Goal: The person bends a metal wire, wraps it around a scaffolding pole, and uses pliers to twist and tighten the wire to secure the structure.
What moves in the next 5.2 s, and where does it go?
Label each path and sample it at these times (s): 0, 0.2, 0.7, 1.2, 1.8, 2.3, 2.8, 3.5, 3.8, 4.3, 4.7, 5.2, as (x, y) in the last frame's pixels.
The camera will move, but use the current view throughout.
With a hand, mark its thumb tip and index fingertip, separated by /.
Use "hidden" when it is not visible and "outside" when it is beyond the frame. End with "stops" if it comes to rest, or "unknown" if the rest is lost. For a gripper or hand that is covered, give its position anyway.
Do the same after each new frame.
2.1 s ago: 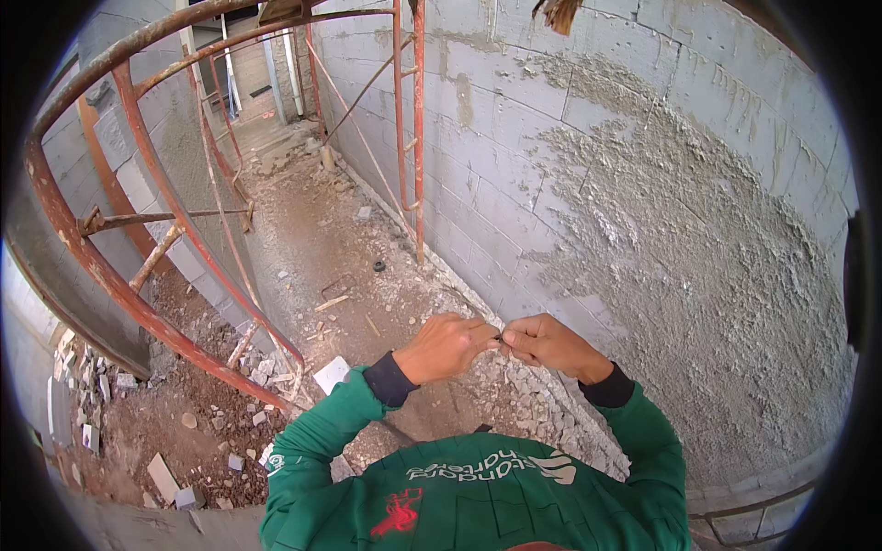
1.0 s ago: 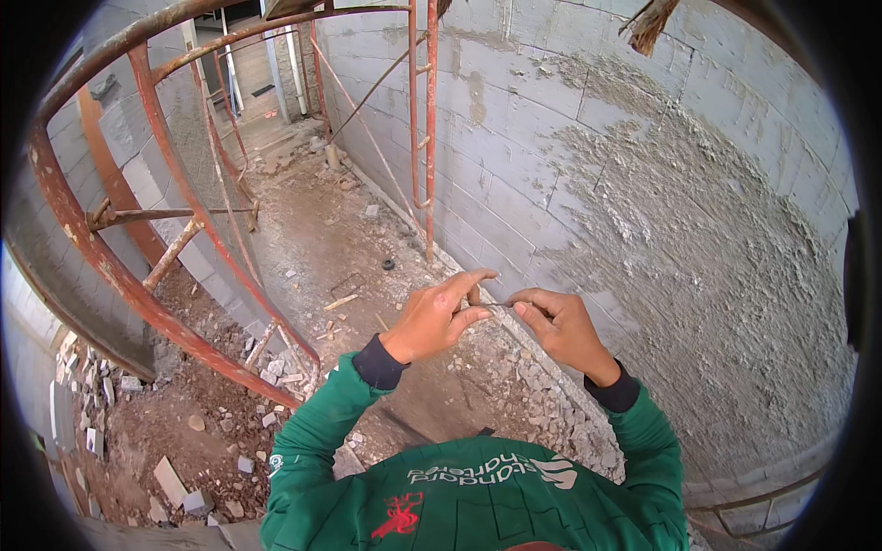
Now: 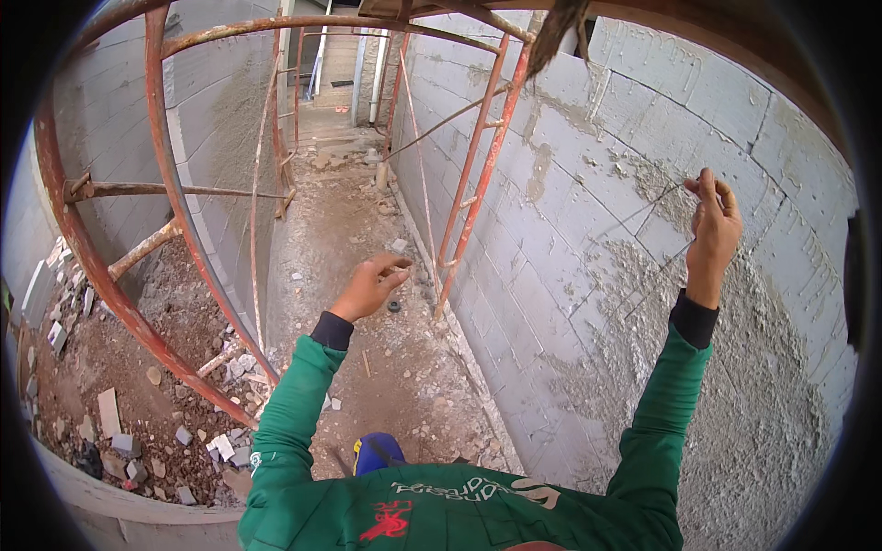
thin metal tie wire: (678, 186) (683, 85) (620, 37) hidden hidden outside outside outside outside (513, 18) (498, 17) (499, 17)
left hand: (405, 276)/(408, 263) (365, 226)/(371, 220) (302, 21)/(301, 14) outside outside outside outside outside/(386, 4) (401, 3)/(411, 6) (434, 12)/(444, 19) (446, 12)/(458, 13) (461, 19)/(469, 28)
right hand: (706, 175)/(702, 176) (717, 87)/(717, 90) (703, 4)/(713, 3) outside outside outside (624, 31)/(622, 33) (571, 25)/(564, 24) (538, 32)/(529, 29) (504, 29)/(498, 28) (485, 31)/(483, 28) (479, 36)/(473, 32)

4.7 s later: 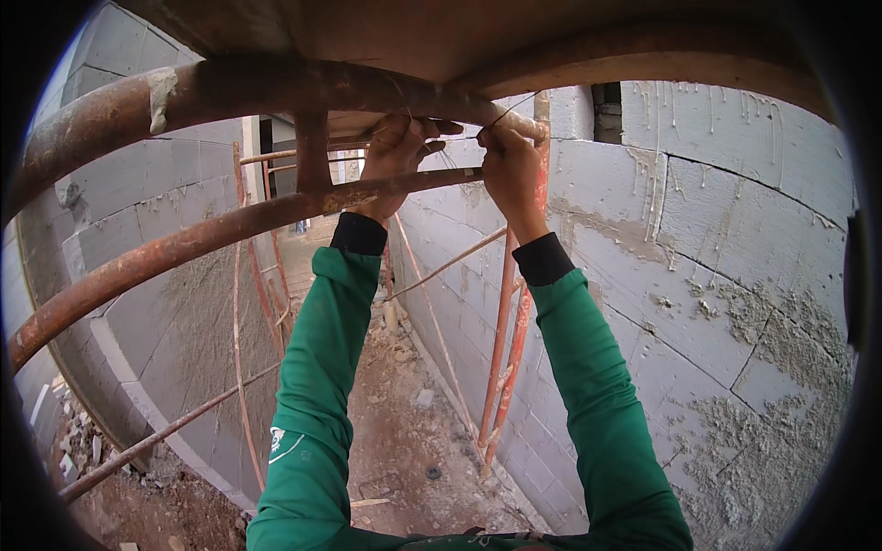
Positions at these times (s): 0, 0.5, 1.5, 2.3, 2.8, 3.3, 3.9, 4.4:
thin metal tie wire: (507, 110) (508, 110) (524, 142) (638, 136) (174, 127) (167, 150) (313, 183) (286, 205)
left hand: (417, 123)/(438, 119) (448, 132)/(464, 144) (459, 143)/(470, 163) (261, 146)/(268, 160) (165, 142)/(167, 153) (157, 176)/(157, 187) (328, 228)/(332, 242) (283, 231)/(292, 231)
right hand: (488, 141)/(483, 138) (480, 153)/(468, 148) (512, 173)/(502, 170) (651, 176)/(652, 165) (628, 149)/(621, 145) (622, 166)/(617, 158) (546, 206)/(543, 197) (545, 203)/(548, 181)

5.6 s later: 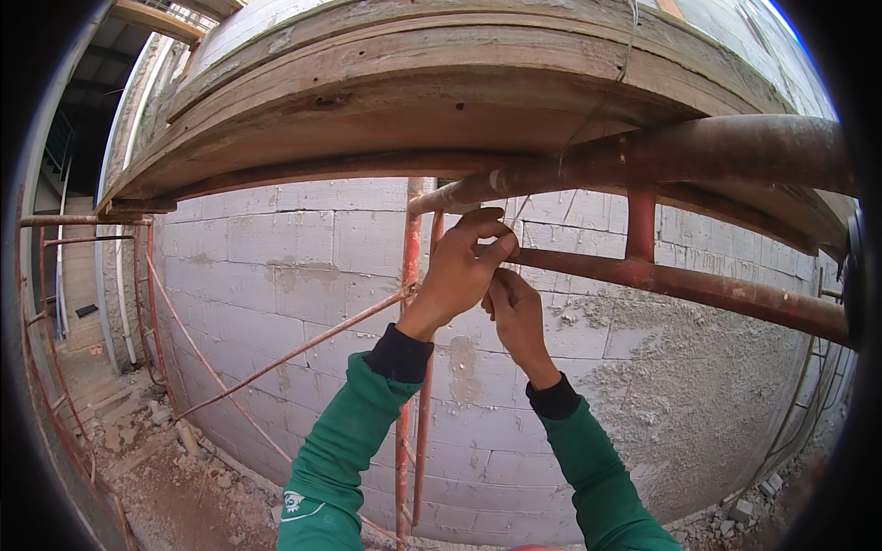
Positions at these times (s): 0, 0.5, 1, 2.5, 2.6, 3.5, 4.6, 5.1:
thin metal tie wire: (524, 204) (546, 205) (543, 205) (470, 274) (475, 272) (555, 264) (562, 211) (548, 211)
left hand: (506, 241)/(505, 243) (530, 218)/(525, 246) (539, 220)/(542, 247) (460, 353)/(482, 378) (460, 361)/(484, 386) outside/(621, 534) (596, 245)/(605, 272) (604, 241)/(627, 279)
right hand: (492, 280)/(483, 279) (491, 319)/(487, 315) (538, 189)/(564, 183) (650, 297)/(677, 262) (651, 300)/(676, 268) (599, 279)/(590, 288) unknown

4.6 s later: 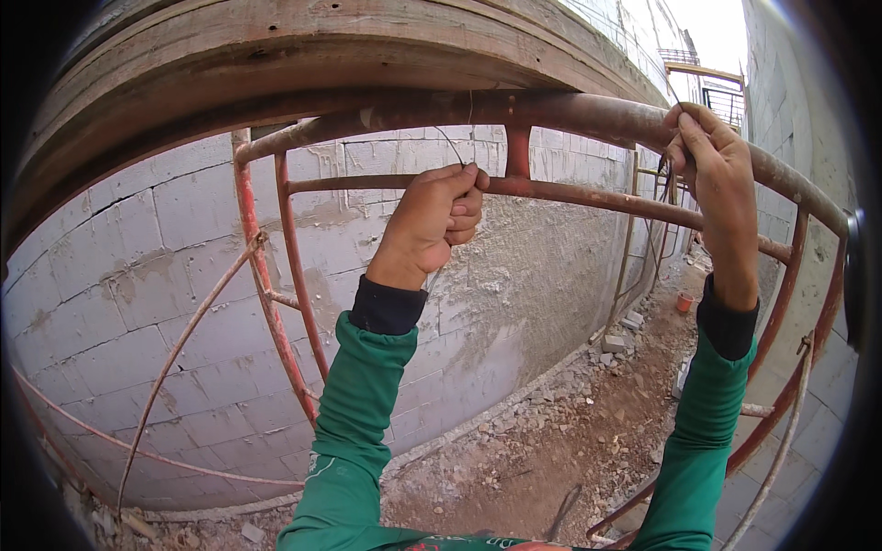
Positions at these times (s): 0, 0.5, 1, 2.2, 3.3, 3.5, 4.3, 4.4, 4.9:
thin metal tie wire: (452, 146) (455, 151) (549, 100) (558, 52) (435, 146) (437, 149) (413, 223) (429, 235) (476, 224)
left hand: (475, 168)/(486, 187) (490, 167)/(510, 192) (531, 122)/(560, 149) (565, 174)/(582, 169) (466, 142)/(493, 159) (470, 145)/(497, 165) (463, 293)/(479, 322) (490, 330)/(501, 360) (591, 347)/(593, 376)
right hand: (687, 121)/(666, 120) (660, 211)/(643, 189) (557, 219)/(548, 205) (497, 118)/(508, 128) (568, 223)/(569, 235) (513, 139)/(502, 160) (542, 5)/(546, 9) (538, 0)/(540, 3) outside

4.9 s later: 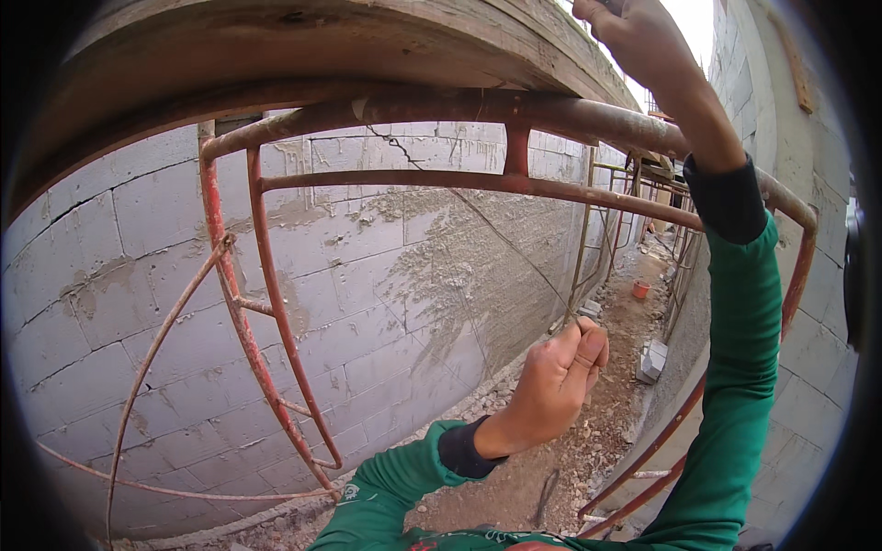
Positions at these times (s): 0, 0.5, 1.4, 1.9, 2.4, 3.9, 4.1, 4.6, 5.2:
thin metal tie wire: (485, 220) (503, 157) (514, 136) (517, 139) (523, 153) (520, 143) (576, 88) (562, 73) (553, 77)
left hand: (597, 332)/(597, 360) (661, 250)/(651, 281) (513, 97)/(557, 86) (526, 94)/(555, 85) (547, 102)/(566, 103) (561, 79)/(582, 81) (551, 85)/(570, 91) (543, 100)/(561, 107) (521, 88)/(542, 92)
right hand: (581, 9)/outside (557, 82)/(537, 88) (553, 103)/(541, 101) (555, 117)/(551, 119) (594, 169)/(580, 152) (625, 177)/(619, 170) (631, 102)/(621, 92) (617, 78)/(615, 67) (601, 96)/(596, 89)

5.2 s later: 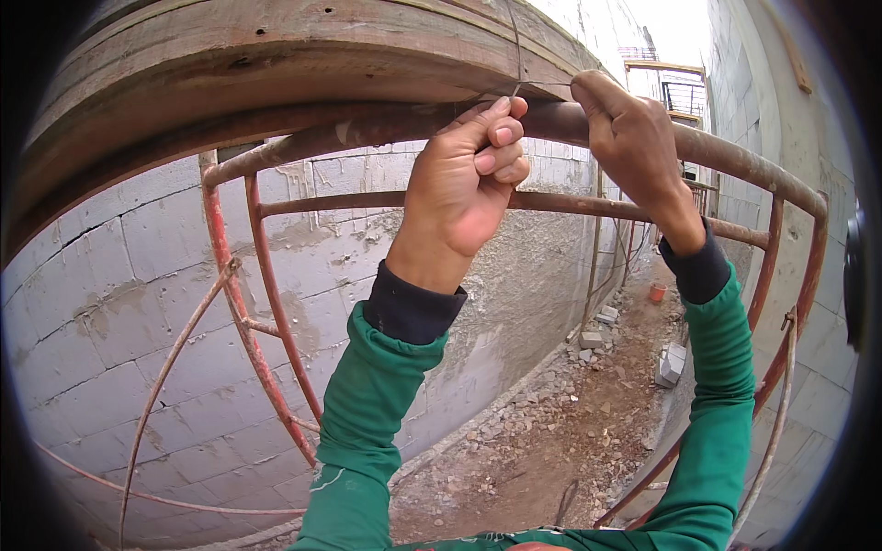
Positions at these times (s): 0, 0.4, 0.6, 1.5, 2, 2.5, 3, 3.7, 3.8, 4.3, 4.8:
thin metal tie wire: (531, 83) (516, 66) hidden hidden hidden hidden hidden hidden hidden hidden hidden
dark metal pliers: hidden hidden hidden hidden hidden hidden hidden (505, 498) (505, 501) (459, 501) (481, 468)
left hand: (493, 98)/(517, 100) (529, 92)/(547, 99) (557, 89)/(560, 107) unknown
right hand: (585, 96)/(580, 90) (524, 161)/(524, 145) (453, 160)/(455, 156) (432, 279)/(432, 259) (466, 502)/(465, 501) (507, 518)/(505, 520) (504, 503)/(505, 504) (512, 500)/(512, 497) (507, 502)/(507, 500) (473, 507)/(473, 516) (475, 479)/(473, 477)

